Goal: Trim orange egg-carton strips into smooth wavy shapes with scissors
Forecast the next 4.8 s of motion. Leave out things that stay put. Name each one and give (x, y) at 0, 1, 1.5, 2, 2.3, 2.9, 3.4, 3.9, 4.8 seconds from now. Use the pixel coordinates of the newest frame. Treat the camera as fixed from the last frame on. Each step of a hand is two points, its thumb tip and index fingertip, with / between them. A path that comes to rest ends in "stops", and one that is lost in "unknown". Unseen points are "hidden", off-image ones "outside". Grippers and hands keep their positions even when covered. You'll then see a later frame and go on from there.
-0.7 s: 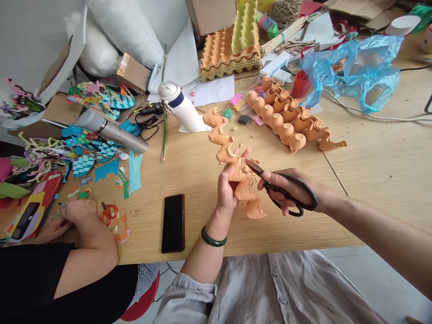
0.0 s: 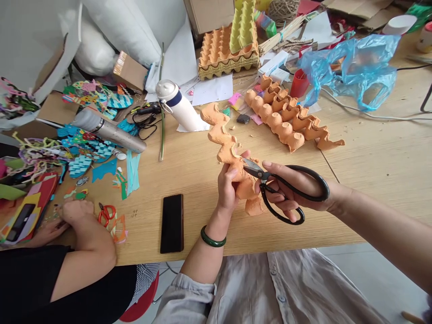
orange egg-carton strip: (234, 160) (238, 170) (240, 173) (241, 177) (243, 177) (248, 175) (242, 176) (243, 175) (248, 176)
large black-handled scissors: (277, 184) (271, 174) (260, 168) (261, 169) (262, 170) (262, 170) (268, 170) (261, 175) (263, 171)
right hand: (257, 161)/(257, 192) (252, 175)/(260, 179) (258, 166)/(255, 157) (258, 167)/(256, 161) (260, 169)/(260, 165) (259, 169)/(261, 166) (263, 173)/(261, 162) (259, 174)/(254, 165) (261, 168)/(259, 162)

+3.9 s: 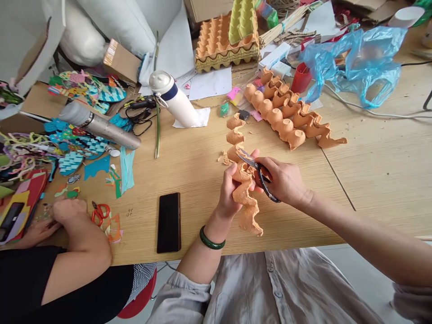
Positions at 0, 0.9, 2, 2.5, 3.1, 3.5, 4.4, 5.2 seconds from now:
orange egg-carton strip: (242, 174) (247, 175) (232, 160) (238, 168) (239, 171) (234, 160) (227, 164) (235, 162)
large black-handled scissors: (261, 174) (263, 169) (274, 185) (278, 186) (276, 188) (271, 188) (255, 183) (264, 171)
left hand: (235, 162)/(257, 155) (240, 158)/(261, 173) (232, 159)/(236, 154) (236, 159)/(244, 162) (238, 158)/(247, 158) (238, 160)/(238, 156) (229, 158)/(223, 158) (238, 160)/(238, 155)
right hand: (259, 172)/(253, 163) (261, 167)/(259, 160) (259, 186)/(267, 192) (263, 188)/(272, 193) (260, 190)/(272, 200) (263, 185)/(271, 192) (252, 181)/(254, 187) (248, 168)/(263, 181)

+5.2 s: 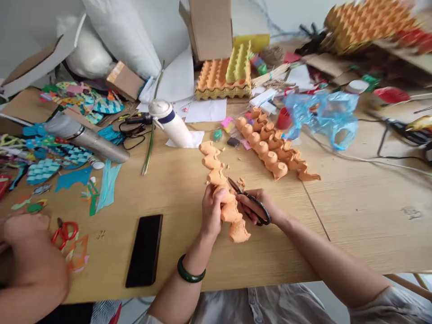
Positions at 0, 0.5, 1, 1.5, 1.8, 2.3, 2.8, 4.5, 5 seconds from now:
orange egg-carton strip: (222, 189) (216, 189) (220, 193) (220, 191) (219, 190) (219, 190) (214, 192) hidden (222, 203)
large black-handled scissors: (248, 200) (247, 197) (242, 200) (243, 202) (247, 194) (248, 192) (249, 195) (241, 198) (238, 197)
left hand: (225, 188)/(225, 182) (211, 183)/(218, 183) (215, 182)/(225, 187) unknown
right hand: (233, 196)/(247, 209) (234, 201)/(235, 197) (242, 196)/(236, 187) (242, 198)/(238, 192) (240, 197)/(240, 186) (240, 195)/(243, 184) (236, 199)/(240, 188) (239, 202)/(233, 188) (236, 200)/(230, 185)

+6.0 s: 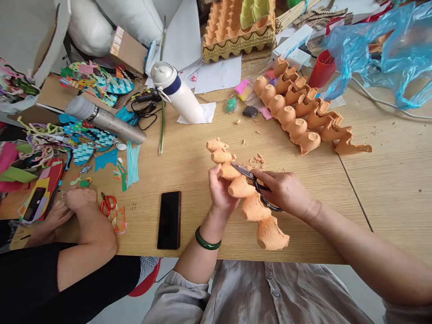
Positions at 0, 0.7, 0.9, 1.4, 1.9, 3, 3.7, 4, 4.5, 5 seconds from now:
orange egg-carton strip: (242, 187) (241, 180) (241, 182) (241, 185) (243, 183) (240, 184) (239, 184) (237, 184) (235, 187) (229, 197)
large black-handled scissors: (258, 184) (267, 177) (261, 185) (259, 191) (266, 186) (259, 192) (273, 179) (269, 187) (275, 188) (274, 184)
left hand: (221, 162)/(234, 161) (221, 162)/(231, 155) (224, 164)/(237, 159) (226, 168)/(232, 163) (226, 164)/(236, 158) (228, 169)/(233, 156) (222, 163)/(232, 151) (227, 165)/(233, 153) (231, 166)/(239, 158) (227, 162)/(245, 154)
right hand: (260, 183)/(250, 171) (258, 182)/(252, 166) (250, 191)/(252, 171) (248, 197)/(259, 186) (251, 191)/(267, 197) (247, 197)/(262, 190) (252, 182)/(260, 179) (250, 192)/(260, 192) (258, 187)/(277, 197) (256, 189)/(266, 194)

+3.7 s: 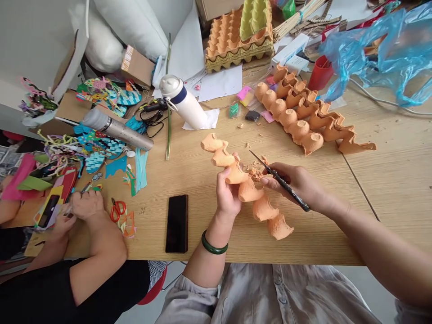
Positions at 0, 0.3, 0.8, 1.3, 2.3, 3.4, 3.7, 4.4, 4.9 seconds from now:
orange egg-carton strip: (245, 185) (243, 185) (241, 188) (236, 199) (242, 186) (244, 185) (242, 188) (239, 192) (245, 184)
large black-handled scissors: (279, 179) (275, 187) (281, 187) (279, 184) (281, 180) (282, 186) (280, 186) (277, 179) (285, 184)
left hand: (228, 165)/(237, 154) (233, 168)/(238, 155) (236, 168)/(244, 160) (233, 165)/(250, 156) (233, 164)/(244, 156) (238, 166)/(244, 156) (232, 165)/(242, 156) (230, 164)/(244, 158) (239, 167)/(241, 153)
right hand: (258, 182)/(266, 180) (257, 193)/(266, 193) (264, 187)/(284, 197) (262, 189)/(272, 195) (259, 181)/(275, 189) (260, 189)/(284, 197) (260, 189)/(276, 197) (259, 178)/(274, 187) (272, 162)/(264, 193)

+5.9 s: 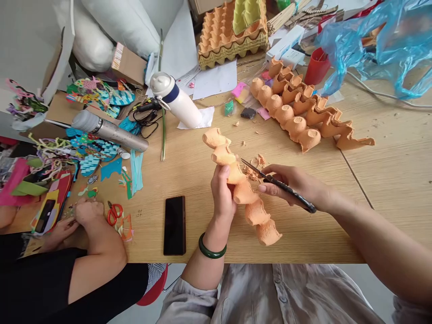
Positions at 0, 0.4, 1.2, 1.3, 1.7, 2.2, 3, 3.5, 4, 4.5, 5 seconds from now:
orange egg-carton strip: (242, 185) (245, 190) (245, 191) (245, 191) (244, 190) (245, 198) (257, 201) (263, 197) (259, 190) (249, 185) (245, 184)
large black-handled scissors: (277, 183) (262, 182) (260, 186) (261, 186) (265, 179) (266, 170) (264, 174) (265, 173) (277, 175) (257, 179) (252, 179)
left hand: (226, 164)/(234, 156) (226, 164)/(236, 158) (226, 167)/(240, 161) (227, 167)/(240, 161) (225, 165)/(237, 159) (231, 165)/(243, 168) (242, 169)/(254, 173) (225, 160)/(246, 158) (221, 163)/(237, 156) (215, 168)/(232, 158) (220, 170)/(236, 165)
right hand: (256, 190)/(262, 184) (262, 185)/(254, 173) (258, 183)/(251, 172) (260, 184)/(253, 176) (256, 180)/(256, 178) (265, 172)/(260, 159) (266, 174)/(259, 163) (263, 174)/(256, 168) (268, 177)/(262, 162) (249, 182)/(255, 168) (256, 178)/(251, 168)

